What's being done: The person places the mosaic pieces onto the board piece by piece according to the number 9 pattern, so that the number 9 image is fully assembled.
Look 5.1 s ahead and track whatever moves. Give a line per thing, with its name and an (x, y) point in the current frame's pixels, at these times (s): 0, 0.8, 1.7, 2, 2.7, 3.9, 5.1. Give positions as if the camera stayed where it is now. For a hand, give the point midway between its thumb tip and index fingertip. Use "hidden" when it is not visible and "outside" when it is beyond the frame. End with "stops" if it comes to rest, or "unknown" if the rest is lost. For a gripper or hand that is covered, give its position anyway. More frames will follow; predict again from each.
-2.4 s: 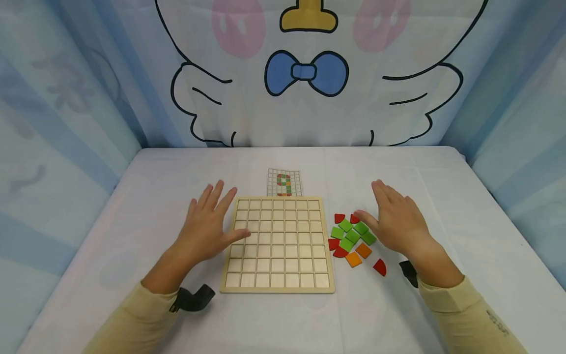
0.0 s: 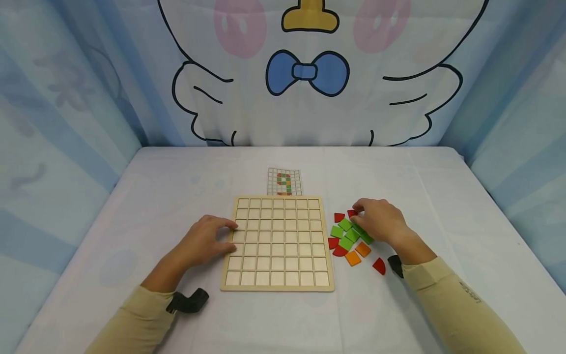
red quarter-circle mosaic piece: (352, 213) (350, 211) (348, 209) (348, 208) (348, 208) (328, 208) (305, 211)
right hand: (354, 214) (355, 211) (350, 208) (349, 207) (350, 206) (330, 206) (306, 209)

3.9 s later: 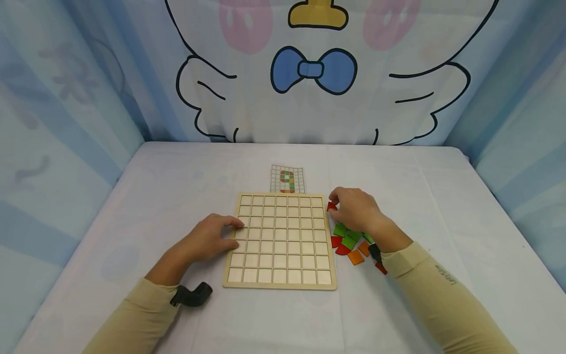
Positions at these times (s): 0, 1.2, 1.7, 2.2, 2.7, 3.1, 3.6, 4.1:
red quarter-circle mosaic piece: (332, 206) (308, 209) (300, 211) (296, 212) (294, 211) stops
right hand: (333, 205) (309, 207) (302, 209) (297, 211) stops

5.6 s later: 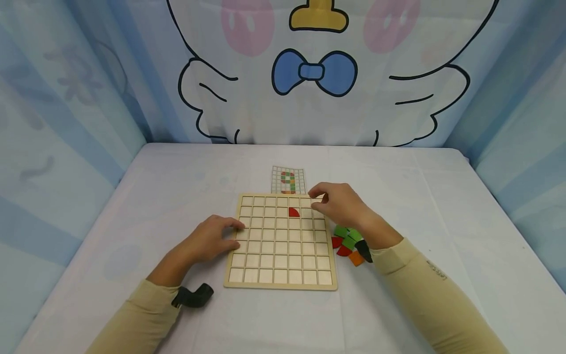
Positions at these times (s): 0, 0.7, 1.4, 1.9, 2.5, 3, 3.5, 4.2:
green square mosaic piece: hidden (348, 226) (348, 226) (347, 223) (349, 221) (349, 220) (349, 219) (341, 216)
right hand: (313, 200) (335, 208) (347, 217) (349, 221) (350, 219) (350, 219) (350, 218) (343, 215)

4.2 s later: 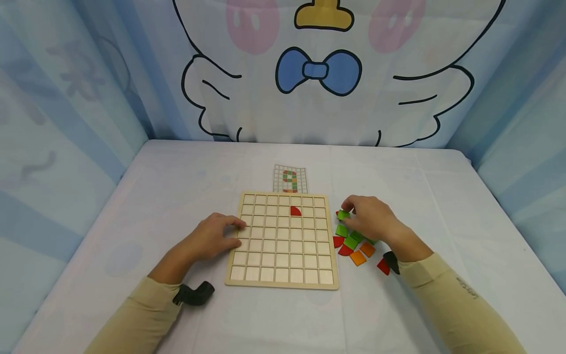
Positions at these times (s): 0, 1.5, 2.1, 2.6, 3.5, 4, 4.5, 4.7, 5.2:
green square mosaic piece: (343, 215) (306, 206) (296, 207) (288, 208) (285, 210) stops
right hand: (345, 215) (308, 205) (298, 203) (290, 204) (286, 209) stops

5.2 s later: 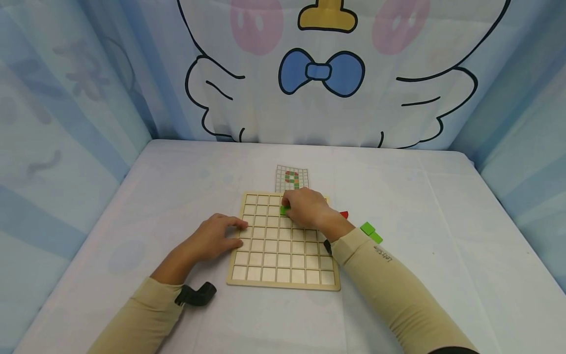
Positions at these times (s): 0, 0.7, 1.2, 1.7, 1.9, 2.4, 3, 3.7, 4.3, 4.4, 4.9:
right hand: (287, 208) (287, 208) (287, 208) (287, 207) (288, 203) (297, 199) (315, 200) (329, 207) (336, 212) (337, 213) (341, 218)

